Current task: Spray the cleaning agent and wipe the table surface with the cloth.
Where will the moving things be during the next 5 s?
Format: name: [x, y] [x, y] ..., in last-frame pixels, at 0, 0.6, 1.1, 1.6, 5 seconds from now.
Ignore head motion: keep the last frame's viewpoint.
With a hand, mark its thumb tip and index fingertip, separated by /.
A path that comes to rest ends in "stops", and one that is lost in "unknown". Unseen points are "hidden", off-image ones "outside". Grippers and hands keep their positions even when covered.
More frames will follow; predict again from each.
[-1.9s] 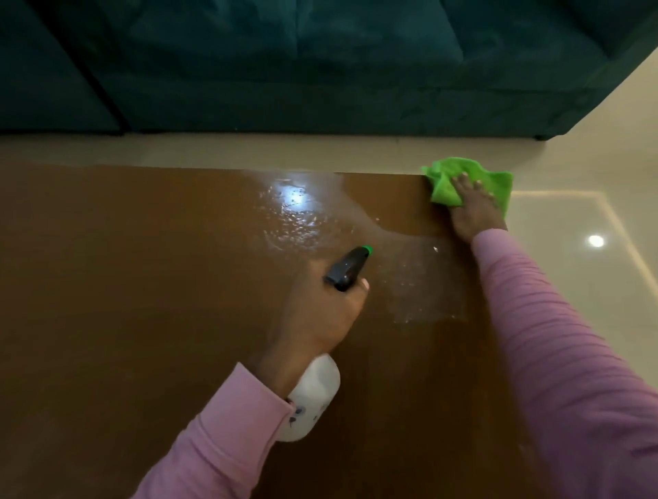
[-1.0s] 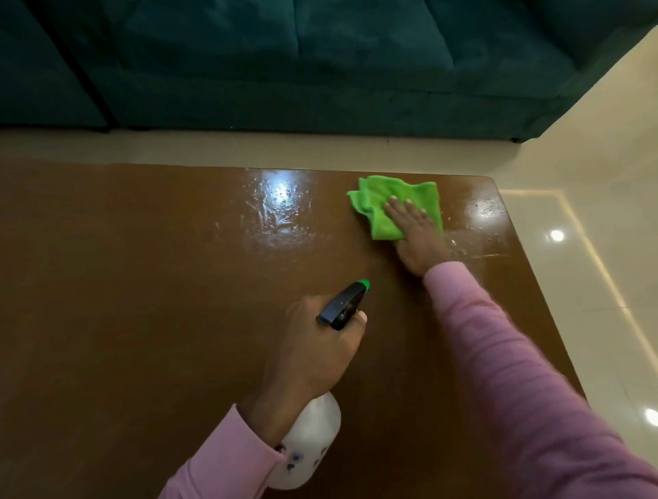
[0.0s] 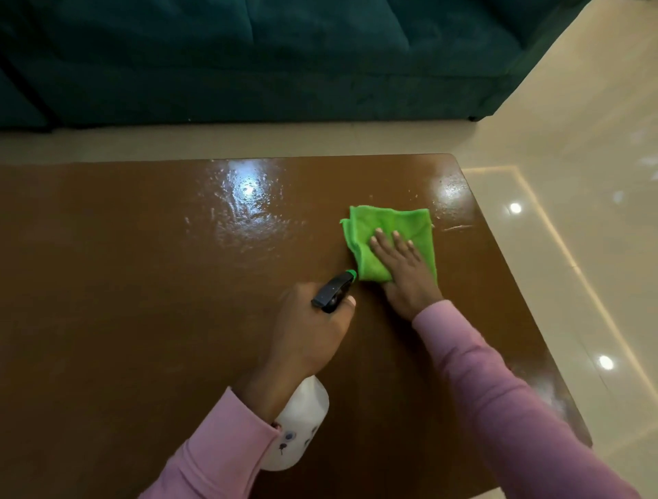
white spray bottle with black trigger: [303, 403] [302, 406] [303, 416] [324, 449] hidden
green cleaning cloth: [391, 243] [402, 288] [410, 306] [526, 357] hidden
left hand: [352, 292]/[336, 313] [356, 298]/[335, 323] [365, 309]/[341, 333] [381, 340]/[371, 355] unknown
right hand: [389, 279]/[373, 237] [409, 331]/[386, 280] [407, 348]/[395, 294] [509, 391]/[511, 343] unknown

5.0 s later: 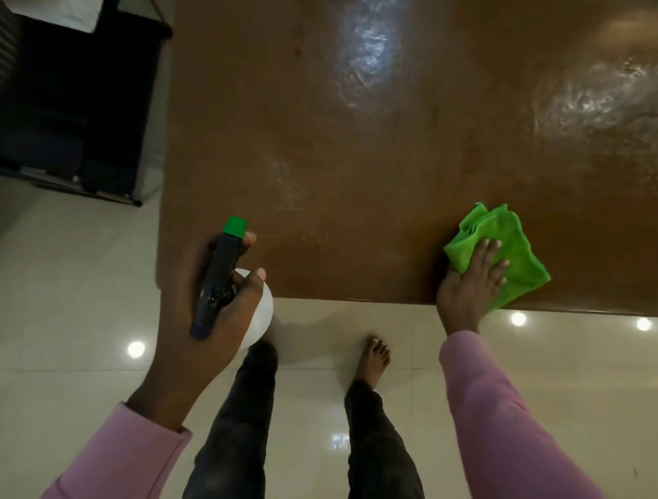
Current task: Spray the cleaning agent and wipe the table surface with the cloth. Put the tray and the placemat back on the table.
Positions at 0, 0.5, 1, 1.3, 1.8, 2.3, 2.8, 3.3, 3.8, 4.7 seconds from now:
white spray bottle with black trigger: hidden [124, 278] [74, 254] [89, 234] [79, 193] [193, 184] [193, 208] [199, 218] stops
green cleaning cloth: hidden hidden [190, 230] [341, 230] [210, 272] [322, 179] [312, 230] [298, 229] stops

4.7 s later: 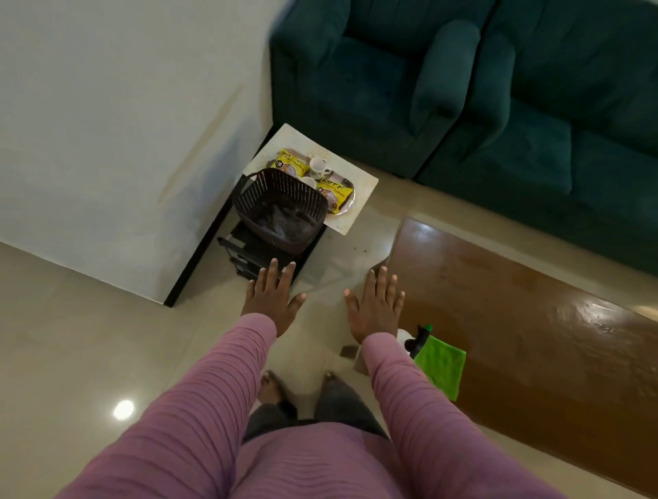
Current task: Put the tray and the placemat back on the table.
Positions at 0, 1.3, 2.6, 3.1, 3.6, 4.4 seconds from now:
tray with cups and yellow snack packets: [313, 180] [313, 180] [308, 195] [327, 178] [353, 168] [384, 239]
left hand: [302, 292]/[289, 261] [300, 198]/[289, 179] [272, 162]/[266, 162] [285, 146]/[285, 152] [296, 140]/[302, 143] [315, 209]/[320, 207]
right hand: [351, 289]/[375, 270] [344, 201]/[364, 192] [346, 196]/[348, 200] [369, 182]/[368, 182] [414, 168]/[409, 170] [466, 253]/[462, 252]

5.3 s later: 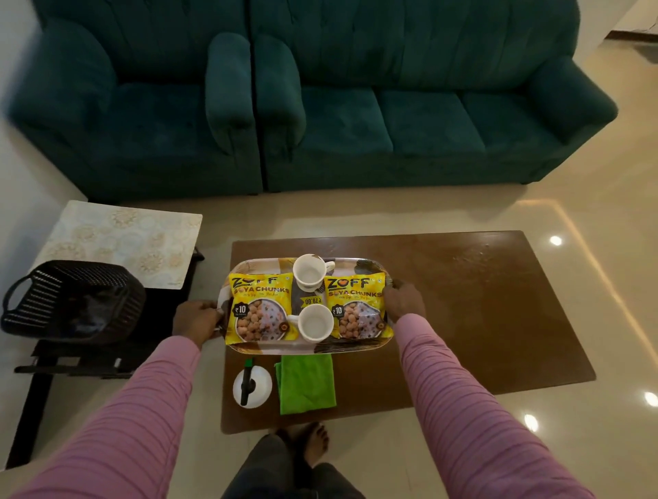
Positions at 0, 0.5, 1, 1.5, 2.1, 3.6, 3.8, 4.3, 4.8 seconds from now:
tray with cups and yellow snack packets: [307, 305] [317, 289] [324, 287] stops
left hand: [222, 316]/[223, 305] [240, 303]/[240, 299] [264, 296]/[265, 296] [264, 300]/[261, 298] [276, 285]/[265, 285] [160, 366]/[143, 333] [114, 354]/[97, 321] [2, 318]/outside [6, 270]/outside
right hand: [387, 290]/[383, 290] [390, 278]/[385, 278] [376, 274]/[375, 277] [371, 277]/[366, 278] [366, 275]/[381, 264] [233, 336]/[251, 304] [189, 323]/[208, 291] [83, 293]/[112, 264] [83, 247]/[109, 227]

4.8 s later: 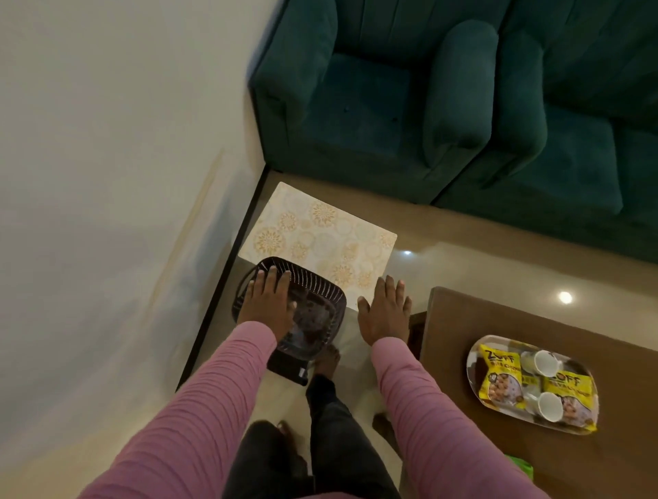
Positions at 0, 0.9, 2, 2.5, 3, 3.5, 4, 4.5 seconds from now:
cream floral placemat: [320, 243] [321, 244] [342, 231] [358, 288] [410, 369] [524, 470] outside outside
left hand: [292, 297]/[284, 266] [265, 232]/[257, 229] [243, 220]/[239, 209] [225, 280]/[221, 265] [260, 351]/[255, 340] [386, 496]/[376, 467] outside outside
right hand: [364, 296]/[384, 275] [369, 276]/[378, 278] [429, 258]/[435, 256] [482, 346]/[488, 338] [567, 445]/[570, 435] outside outside outside

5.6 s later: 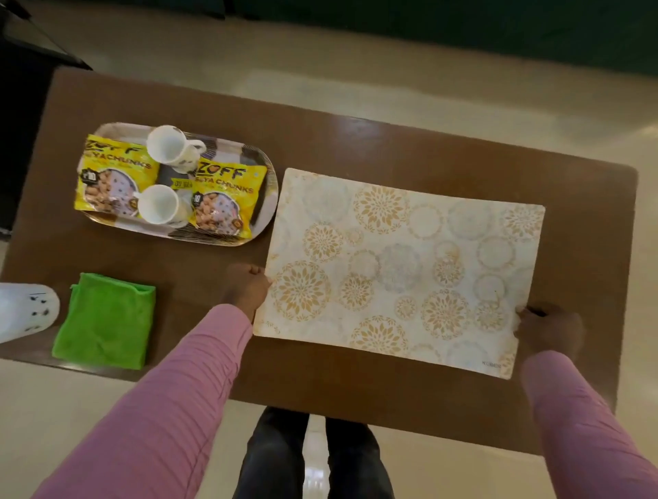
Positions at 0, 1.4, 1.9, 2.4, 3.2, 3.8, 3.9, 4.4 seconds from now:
left hand: [267, 279]/[267, 275] [304, 310]/[297, 274] [327, 405]/[300, 335] [171, 462]/[151, 376] outside outside outside outside
right hand: [519, 310]/[521, 309] [461, 314]/[490, 283] [423, 392]/[471, 338] [297, 437]/[369, 361] [19, 388]/[94, 324] outside outside outside/[61, 225]

